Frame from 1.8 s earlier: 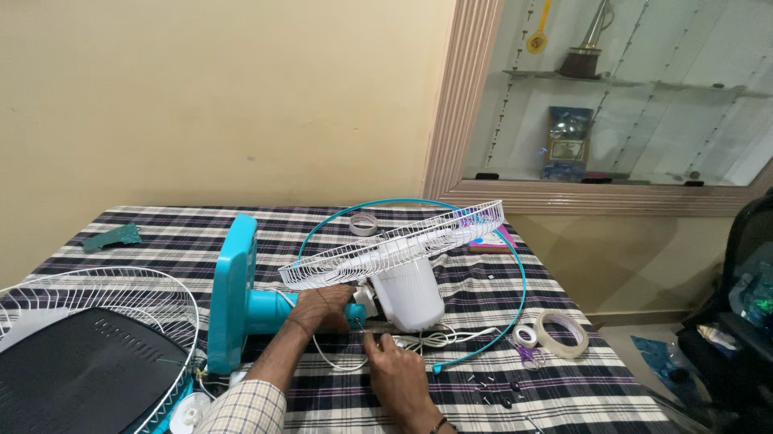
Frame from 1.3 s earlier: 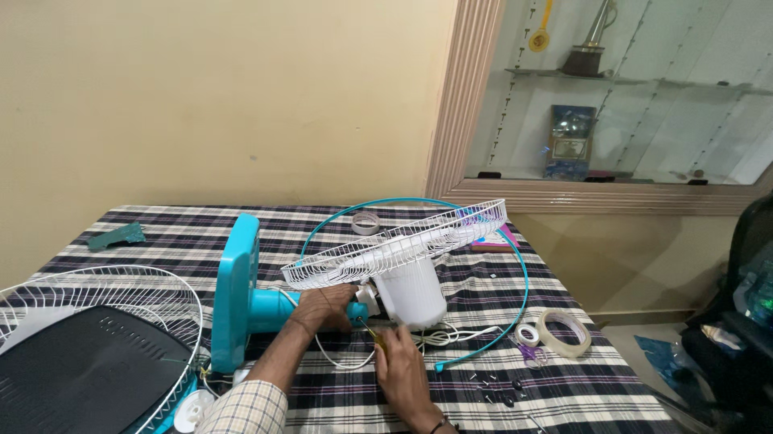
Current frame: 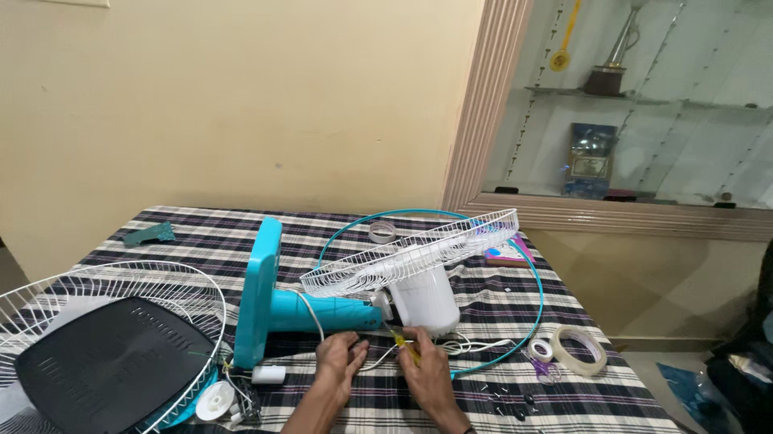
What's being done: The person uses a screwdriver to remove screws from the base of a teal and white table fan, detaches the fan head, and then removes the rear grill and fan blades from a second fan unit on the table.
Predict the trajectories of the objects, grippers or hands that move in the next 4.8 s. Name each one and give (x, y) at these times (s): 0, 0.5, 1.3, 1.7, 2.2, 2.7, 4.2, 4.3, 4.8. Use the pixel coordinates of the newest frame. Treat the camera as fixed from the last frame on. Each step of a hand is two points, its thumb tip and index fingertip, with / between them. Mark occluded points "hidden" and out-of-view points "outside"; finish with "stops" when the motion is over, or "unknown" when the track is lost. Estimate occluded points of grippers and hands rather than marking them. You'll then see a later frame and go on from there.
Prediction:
left hand: (351, 333)/(354, 334) (349, 310)/(333, 317) (348, 306)/(349, 302) (339, 306)/(355, 300) (340, 303)/(359, 301) (339, 304)/(363, 302) (336, 305)/(361, 303) stops

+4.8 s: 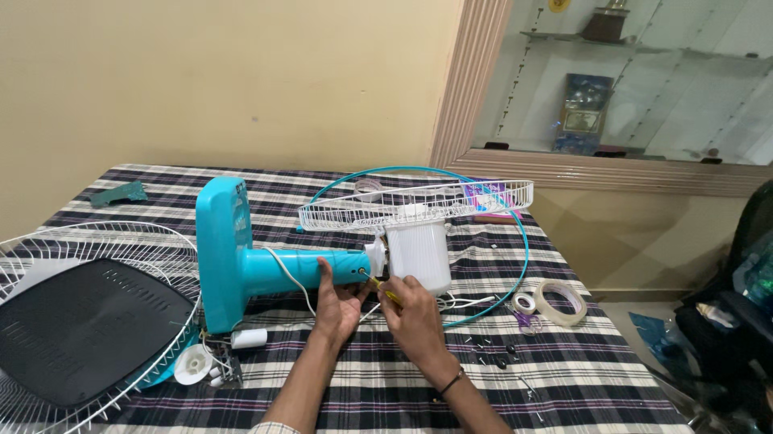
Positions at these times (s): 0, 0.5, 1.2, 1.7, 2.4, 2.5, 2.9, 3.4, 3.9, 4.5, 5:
right hand: (381, 297)/(386, 291) (393, 287)/(394, 285) (389, 287)/(389, 284) (388, 301)/(387, 291) (378, 301)/(390, 281) (384, 293)/(391, 286) (386, 309)/(380, 301) (382, 306)/(386, 285) (384, 301)/(384, 289) (386, 291)/(384, 285) (386, 304)/(380, 293)

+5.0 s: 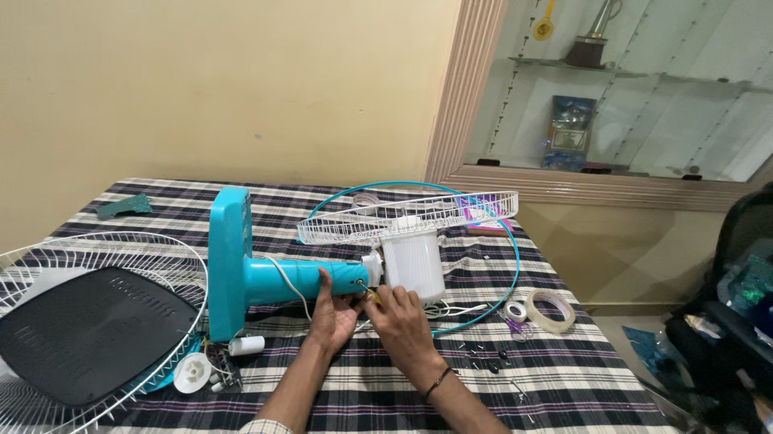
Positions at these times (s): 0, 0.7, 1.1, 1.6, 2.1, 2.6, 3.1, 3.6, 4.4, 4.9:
right hand: (380, 312)/(374, 302) (378, 304)/(383, 298) (382, 308)/(387, 299) (386, 304)/(382, 296) (386, 307)/(390, 290) (396, 311)/(385, 301) (385, 306)/(388, 303) (390, 312)/(378, 295) (384, 311)/(388, 292) (392, 313)/(378, 296)

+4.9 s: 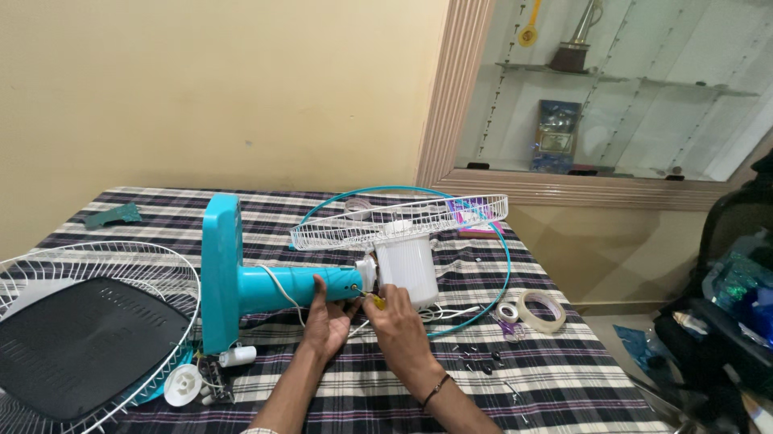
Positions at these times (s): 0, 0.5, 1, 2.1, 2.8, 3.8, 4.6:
yellow-handled screwdriver: (377, 301) (375, 299) (374, 298) (381, 301) (403, 350) stops
right hand: (386, 315)/(372, 298) (392, 313)/(383, 297) (396, 313)/(387, 286) (393, 317)/(380, 302) (404, 361)/(403, 342) (351, 294)/(357, 282) (356, 295)/(358, 286)

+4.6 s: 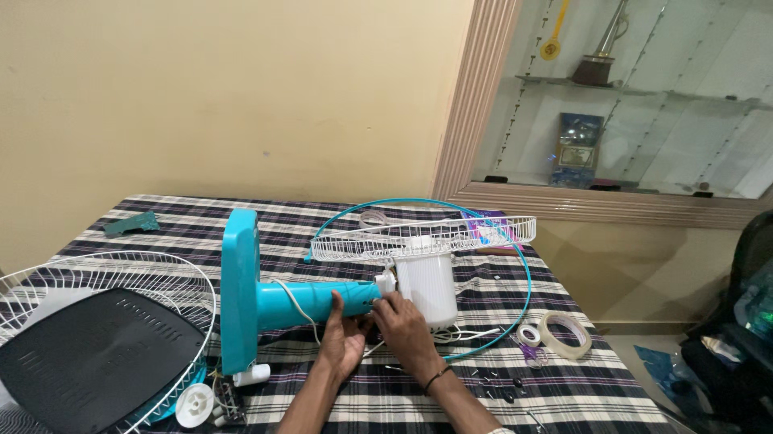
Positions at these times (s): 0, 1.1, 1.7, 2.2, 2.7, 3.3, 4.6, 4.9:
small metal screw: (373, 304) (377, 310) (384, 312) (380, 310) (382, 313) (385, 317) (397, 327) (387, 338)
left hand: (334, 296)/(355, 292) (334, 296)/(353, 293) (351, 300)/(357, 291) (351, 298)/(363, 293) (358, 301)/(371, 296) (352, 300)/(365, 298) (355, 341)/(359, 320) (348, 335)/(360, 316)
right hand: (374, 315)/(377, 305) (380, 317)/(382, 309) (385, 316)/(390, 301) (379, 320)/(382, 303) (377, 312)/(382, 302) (384, 320)/(393, 310) (408, 323)/(402, 319) (394, 331)/(387, 326)

